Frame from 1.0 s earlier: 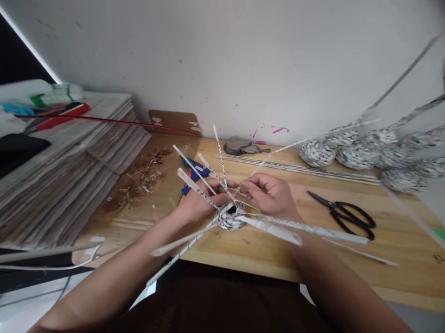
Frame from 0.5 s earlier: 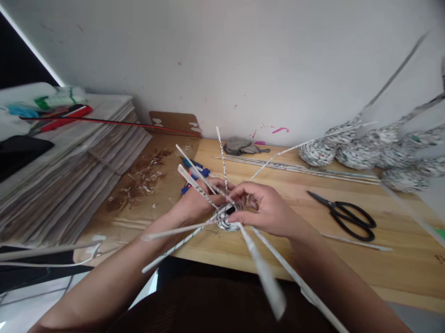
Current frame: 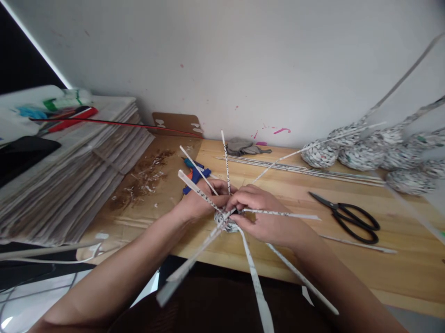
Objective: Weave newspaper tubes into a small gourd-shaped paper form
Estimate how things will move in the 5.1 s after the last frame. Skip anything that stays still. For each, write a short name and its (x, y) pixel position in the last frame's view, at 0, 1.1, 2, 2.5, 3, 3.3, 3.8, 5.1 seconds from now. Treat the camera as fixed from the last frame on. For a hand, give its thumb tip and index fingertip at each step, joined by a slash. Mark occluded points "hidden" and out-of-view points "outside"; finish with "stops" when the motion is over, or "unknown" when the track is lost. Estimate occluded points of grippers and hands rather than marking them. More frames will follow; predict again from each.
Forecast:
woven newspaper gourd with protruding tubes: (228, 220) (232, 212) (233, 212) (242, 217) (242, 221) (236, 210) (229, 207) (234, 214)
left hand: (235, 201)/(237, 196) (235, 199)/(235, 186) (236, 198)/(234, 194) (245, 200)/(236, 200) (244, 204)/(240, 199) (236, 190)/(228, 191) (228, 189)/(223, 190) (240, 201)/(240, 196)
right hand: (236, 216)/(228, 213) (238, 191)/(241, 188) (239, 187)/(242, 185) (239, 184)/(242, 185) (239, 184)/(239, 184) (251, 173)/(249, 178) (241, 205)/(228, 196) (252, 194)/(248, 197)

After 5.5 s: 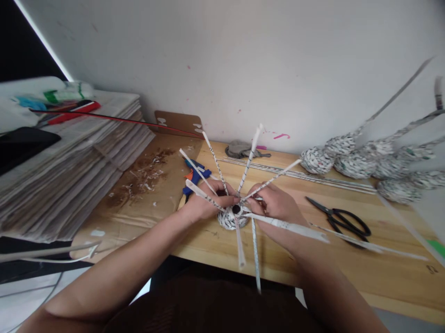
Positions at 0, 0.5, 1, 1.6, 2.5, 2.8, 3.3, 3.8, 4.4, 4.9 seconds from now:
left hand: (239, 200)/(236, 199) (242, 199)/(232, 199) (243, 204)/(237, 203) (236, 202)/(235, 201) (237, 201)/(236, 199) (237, 203)/(236, 200) (243, 206)/(238, 202) (242, 201)/(235, 199) (232, 193)/(229, 191) (237, 193)/(229, 189)
right hand: (251, 199)/(249, 202) (248, 203)/(246, 205) (247, 203)/(243, 199) (239, 201)/(240, 196) (241, 197)/(237, 194) (245, 187)/(240, 181) (244, 182)/(240, 184) (248, 185)/(247, 186) (233, 199)/(233, 201) (240, 191)/(237, 192)

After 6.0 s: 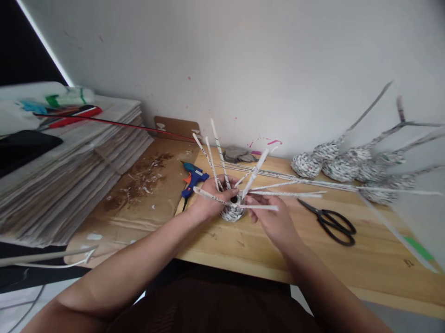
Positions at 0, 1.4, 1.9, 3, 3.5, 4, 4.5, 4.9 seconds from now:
left hand: (239, 191)/(239, 184) (242, 195)/(241, 187) (243, 196)/(241, 187) (242, 199)/(238, 194) (241, 192)/(234, 192) (240, 191)/(232, 190) (243, 197)/(236, 193) (240, 200)/(234, 194)
right hand: (245, 197)/(246, 198) (240, 193)/(240, 196) (243, 192)/(245, 186) (240, 190)/(240, 186) (244, 193)/(244, 188) (250, 184)/(247, 182) (247, 194)/(246, 196) (249, 193)/(249, 198)

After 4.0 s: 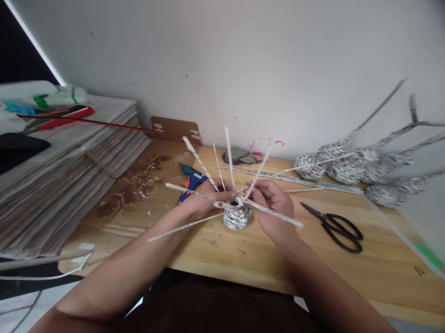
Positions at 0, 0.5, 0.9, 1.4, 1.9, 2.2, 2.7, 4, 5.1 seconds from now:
woven newspaper gourd with protruding tubes: (237, 215) (237, 218) (236, 220) (235, 218) (239, 217) (239, 216) (239, 216) (241, 220) (240, 225)
left hand: (241, 196)/(233, 195) (244, 203)/(237, 198) (242, 205)/(235, 198) (242, 202)/(232, 196) (245, 196)/(237, 196) (243, 198)/(237, 197) (242, 199)/(240, 196) (247, 201)/(244, 197) (249, 212)/(247, 209)
right hand: (252, 189)/(249, 186) (248, 199)/(247, 200) (250, 198)/(250, 203) (245, 203)/(248, 194) (247, 198)/(249, 196) (248, 196)/(251, 185) (258, 182)/(253, 189) (276, 175)/(262, 179) (279, 177)/(261, 184)

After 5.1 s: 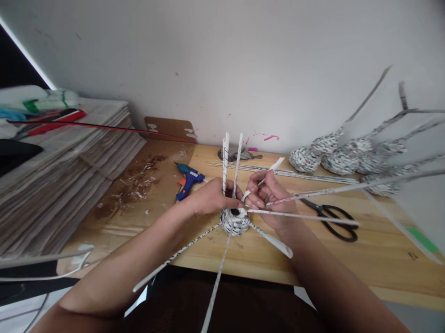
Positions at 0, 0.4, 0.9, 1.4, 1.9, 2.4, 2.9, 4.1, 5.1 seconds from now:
woven newspaper gourd with protruding tubes: (235, 219) (235, 218) (236, 212) (230, 199) (231, 208) (231, 205) (234, 210) (243, 209) (238, 212)
left hand: (244, 207)/(242, 203) (242, 202)/(238, 199) (239, 193)/(232, 192) (231, 181)/(229, 180) (235, 190)/(235, 190) (234, 187)/(234, 186) (237, 191)/(237, 190) (233, 214)/(245, 181) (241, 196)/(237, 192)
right hand: (270, 170)/(253, 178) (273, 164)/(257, 169) (280, 166)/(261, 180) (252, 182)/(252, 182) (241, 183)/(241, 179) (242, 189)/(241, 194) (241, 190)/(241, 191) (248, 184)/(245, 188) (244, 192)/(241, 194)

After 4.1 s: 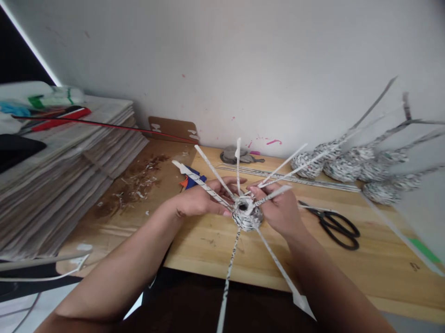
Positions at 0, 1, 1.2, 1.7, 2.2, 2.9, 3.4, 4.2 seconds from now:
woven newspaper gourd with protruding tubes: (246, 213) (241, 216) (242, 218) (240, 218) (240, 220) (238, 218) (236, 210) (236, 210)
left hand: (237, 218)/(249, 185) (244, 200)/(240, 196) (244, 200)/(242, 198) (243, 200)/(240, 200) (246, 206)/(240, 200) (243, 203)/(238, 201) (240, 193)/(236, 196) (239, 191)/(235, 193)
right hand: (252, 188)/(248, 191) (247, 196)/(244, 198) (247, 197)/(245, 202) (249, 200)/(246, 205) (246, 205)/(246, 206) (248, 196)/(248, 193) (245, 195)/(245, 196) (239, 196)/(242, 196)

